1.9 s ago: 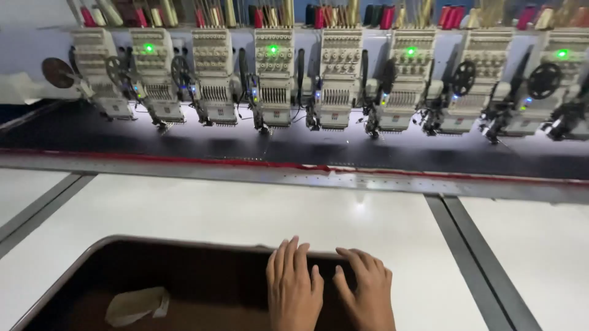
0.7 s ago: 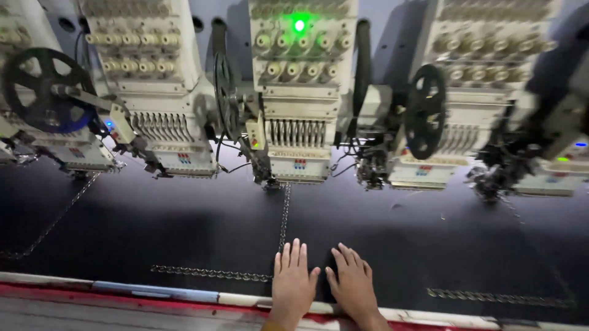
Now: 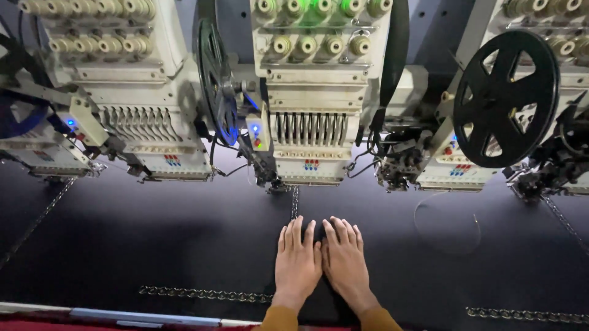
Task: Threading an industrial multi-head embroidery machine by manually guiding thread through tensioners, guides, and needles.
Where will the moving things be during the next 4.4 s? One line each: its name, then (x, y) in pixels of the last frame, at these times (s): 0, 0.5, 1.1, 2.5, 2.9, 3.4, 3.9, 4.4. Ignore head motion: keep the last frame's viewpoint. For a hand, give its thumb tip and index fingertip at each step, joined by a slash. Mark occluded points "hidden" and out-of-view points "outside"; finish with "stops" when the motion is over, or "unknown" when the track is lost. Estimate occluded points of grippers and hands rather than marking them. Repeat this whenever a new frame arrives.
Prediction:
left hand: (318, 244)/(312, 223) (319, 241)/(312, 221) (326, 251)/(317, 227) (296, 245)/(294, 233) (297, 237)/(295, 234) (300, 234)/(297, 231) stops
right hand: (324, 243)/(325, 223) (325, 242)/(325, 221) (330, 245)/(327, 224) (308, 234)/(312, 233) (317, 221)/(320, 220) (324, 196)/(325, 195) (323, 191)/(322, 198) (323, 211)/(319, 217)

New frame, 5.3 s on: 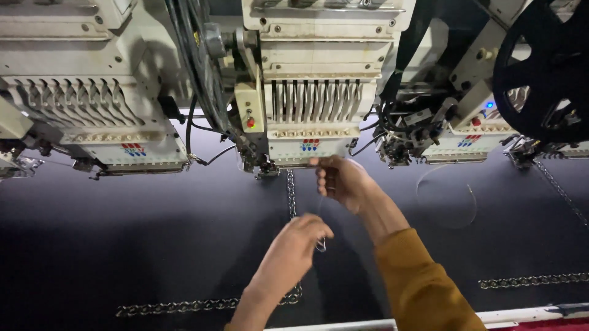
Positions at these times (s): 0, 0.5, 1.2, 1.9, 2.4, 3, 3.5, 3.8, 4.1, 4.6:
short pale thread: (320, 225) (317, 219) (257, 249) (229, 182) (217, 184) (211, 186) (210, 203) hidden hidden hidden
left hand: (318, 237)/(331, 237) (309, 225)/(310, 234) (243, 225)/(248, 222) (225, 180)/(229, 180) (209, 185)/(212, 184) (209, 186)/(204, 188) (211, 187)/(200, 184) (218, 185)/(206, 197) (218, 185)/(213, 191) (220, 193)/(216, 190)
right hand: (324, 160)/(310, 163) (314, 163)/(308, 170) (267, 257)/(275, 220) (234, 243)/(247, 210) (225, 220)/(239, 196) (210, 211)/(225, 185) (216, 205)/(234, 183) (217, 210)/(230, 188) (222, 208)/(232, 184) (224, 201)/(228, 179)

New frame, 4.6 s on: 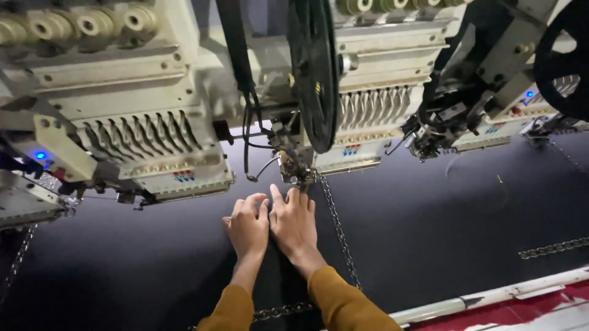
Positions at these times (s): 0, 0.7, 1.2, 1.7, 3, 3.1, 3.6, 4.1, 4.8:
short pale thread: hidden hidden hidden hidden (258, 208) (259, 211) (259, 213) (245, 226) (227, 276)
left hand: (267, 201)/(263, 199) (275, 198)/(274, 196) (277, 202)/(270, 201) (289, 184)/(279, 183) (243, 199)/(243, 207) (242, 200)/(243, 209) (247, 201)/(242, 211) (239, 235)/(235, 236) (215, 284)/(216, 282)
right hand: (274, 208)/(274, 187) (293, 213)/(279, 198) (287, 209)/(286, 188) (299, 207)/(298, 200) (290, 217)/(286, 210) (290, 219)/(285, 213) (288, 225)/(284, 219) (278, 248)/(276, 236) (267, 274)/(267, 250)

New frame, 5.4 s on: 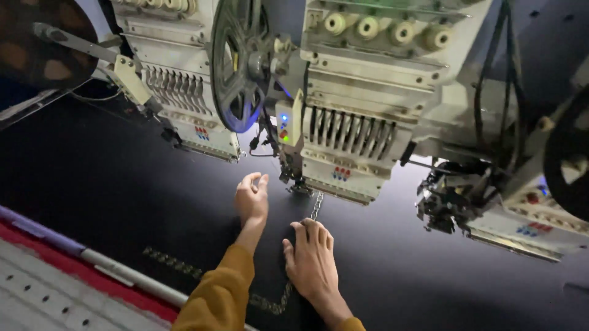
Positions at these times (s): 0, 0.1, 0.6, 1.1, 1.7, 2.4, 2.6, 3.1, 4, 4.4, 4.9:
short pale thread: hidden hidden hidden hidden (240, 187) (245, 195) (244, 195) (247, 197) (246, 199) (249, 201) (252, 208)
gold embroidery thread: hidden hidden (275, 169) (271, 180) (266, 189) (268, 197) (267, 197) (275, 196) (274, 195) (273, 193) hidden
left hand: (265, 176)/(260, 176) (274, 165)/(265, 165) (266, 163)/(268, 165) (254, 173)/(253, 174) (243, 185)/(240, 188) (243, 196)/(242, 202) (243, 199)/(240, 204) (239, 202)/(239, 206) (232, 201)/(233, 210) (236, 199)/(234, 212) (249, 216)/(248, 224)
right hand: (285, 242)/(294, 225) (283, 241)/(292, 223) (278, 239)/(289, 220) (277, 236)/(287, 218) (274, 239)/(285, 218) (274, 234)/(282, 214) (276, 236)/(282, 217) (278, 236)/(285, 218) (277, 248)/(286, 229) (280, 253)/(288, 233) (291, 262)/(290, 243)

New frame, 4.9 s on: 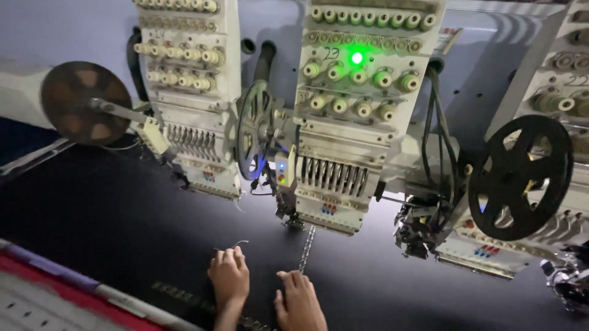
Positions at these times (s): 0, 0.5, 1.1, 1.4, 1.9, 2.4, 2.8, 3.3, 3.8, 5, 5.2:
thin gold sequin strip: hidden hidden hidden hidden (578, 327) (578, 327) (578, 327) (391, 309) outside outside outside
short pale thread: (240, 242) (248, 270) (327, 303) (336, 298) (343, 305) (351, 313) hidden hidden hidden hidden hidden
left hand: (238, 249)/(236, 258) (269, 292)/(274, 273) (358, 317)/(359, 312) (363, 315)/(364, 313) outside (389, 304)/(390, 316) (365, 263)/(360, 247) (375, 313)/(374, 315) outside (463, 275)/(454, 288) (447, 241)/(452, 242)
right hand: (277, 293)/(277, 274) (315, 312)/(312, 292) (375, 328)/(376, 308) outside/(406, 321) outside/(414, 330) outside outside (427, 301)/(411, 302) (454, 303)/(445, 291) (457, 292)/(439, 291) (467, 287)/(459, 284)

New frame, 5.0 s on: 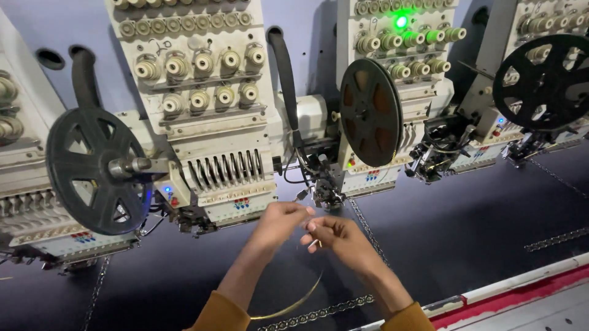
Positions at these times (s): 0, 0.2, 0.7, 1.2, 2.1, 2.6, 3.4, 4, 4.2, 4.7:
thin gold sequin strip: (311, 290) (331, 267) (295, 269) (312, 253) (303, 188) (228, 277) stops
short pale thread: hidden hidden hidden hidden hidden hidden (256, 287) (302, 253) (303, 247) (321, 254)
left hand: (312, 209)/(310, 222) (292, 189)/(298, 188) (304, 176)/(303, 190) (309, 180)/(309, 182) (295, 172)/(294, 178) (230, 238)/(205, 261) (288, 285)/(293, 269) (345, 273)/(332, 247) (347, 264)/(332, 238) (329, 270)/(340, 264)
right hand: (309, 225)/(300, 231) (316, 217)/(314, 217) (303, 192)/(307, 190) (305, 187)/(308, 185) (309, 189)/(310, 188) (317, 203)/(316, 205) (318, 277)/(318, 268) (349, 264)/(363, 237) (349, 258)/(361, 231) (354, 273)/(358, 248)

